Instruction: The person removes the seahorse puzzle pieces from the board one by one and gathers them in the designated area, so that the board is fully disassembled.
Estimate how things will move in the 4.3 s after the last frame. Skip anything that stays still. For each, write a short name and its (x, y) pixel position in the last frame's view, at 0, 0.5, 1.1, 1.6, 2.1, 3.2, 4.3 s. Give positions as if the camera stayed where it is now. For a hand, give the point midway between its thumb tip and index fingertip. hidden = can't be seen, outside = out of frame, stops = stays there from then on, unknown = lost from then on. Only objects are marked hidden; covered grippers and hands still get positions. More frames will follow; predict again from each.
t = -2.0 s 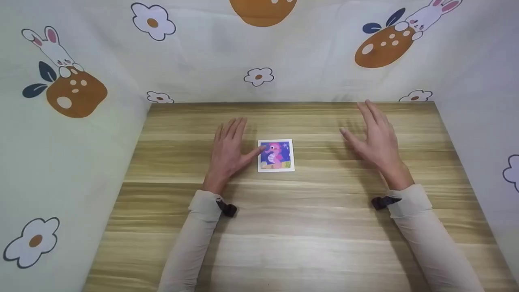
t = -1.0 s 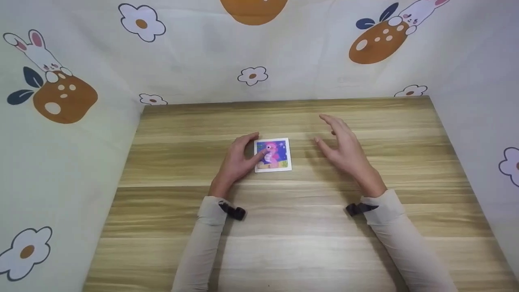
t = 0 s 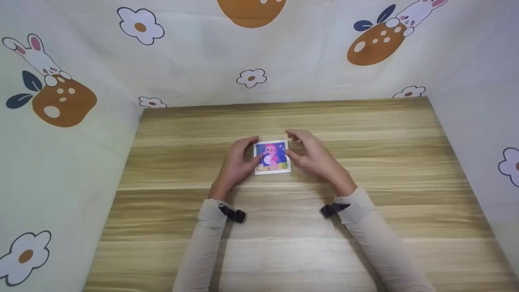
right hand: (282, 144) (271, 154) (262, 151) (262, 150) (261, 150) (260, 149) (259, 146)

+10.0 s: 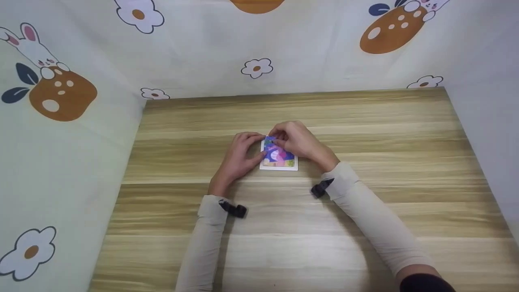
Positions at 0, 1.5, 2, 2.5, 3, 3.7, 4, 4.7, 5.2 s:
blue-green corner puzzle piece: (270, 141) (310, 140) stops
right hand: (269, 142) (310, 141) (312, 138) (312, 142) (311, 141) (312, 137) (305, 134) (280, 142) (277, 146)

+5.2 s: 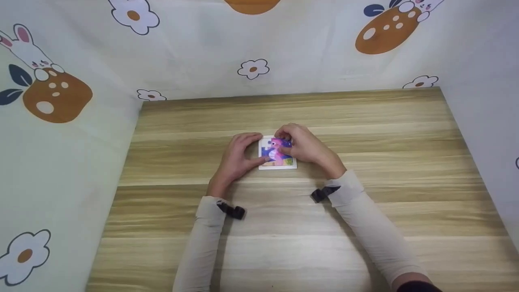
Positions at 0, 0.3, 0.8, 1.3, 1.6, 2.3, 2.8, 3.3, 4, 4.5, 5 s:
pink seahorse head puzzle piece: (277, 143) (277, 143) (277, 143) (276, 143) (276, 143) (276, 142) (277, 141) (278, 140) (278, 139) (278, 137) (289, 136)
right hand: (274, 146) (275, 145) (270, 147) (268, 148) (268, 148) (269, 144) (271, 145) (273, 144) (275, 143) (273, 142) (285, 141)

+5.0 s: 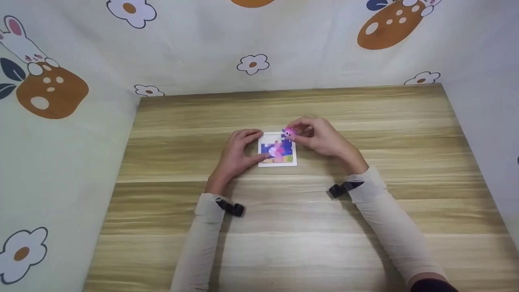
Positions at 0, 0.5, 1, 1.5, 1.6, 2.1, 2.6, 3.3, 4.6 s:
pink seahorse head puzzle piece: (289, 133) (310, 134) (318, 134) (323, 137) (323, 138) (322, 136) (322, 135) (320, 135) (325, 134)
right hand: (284, 137) (306, 137) (313, 138) (319, 139) (319, 140) (320, 139) (320, 137) (310, 137) (282, 144)

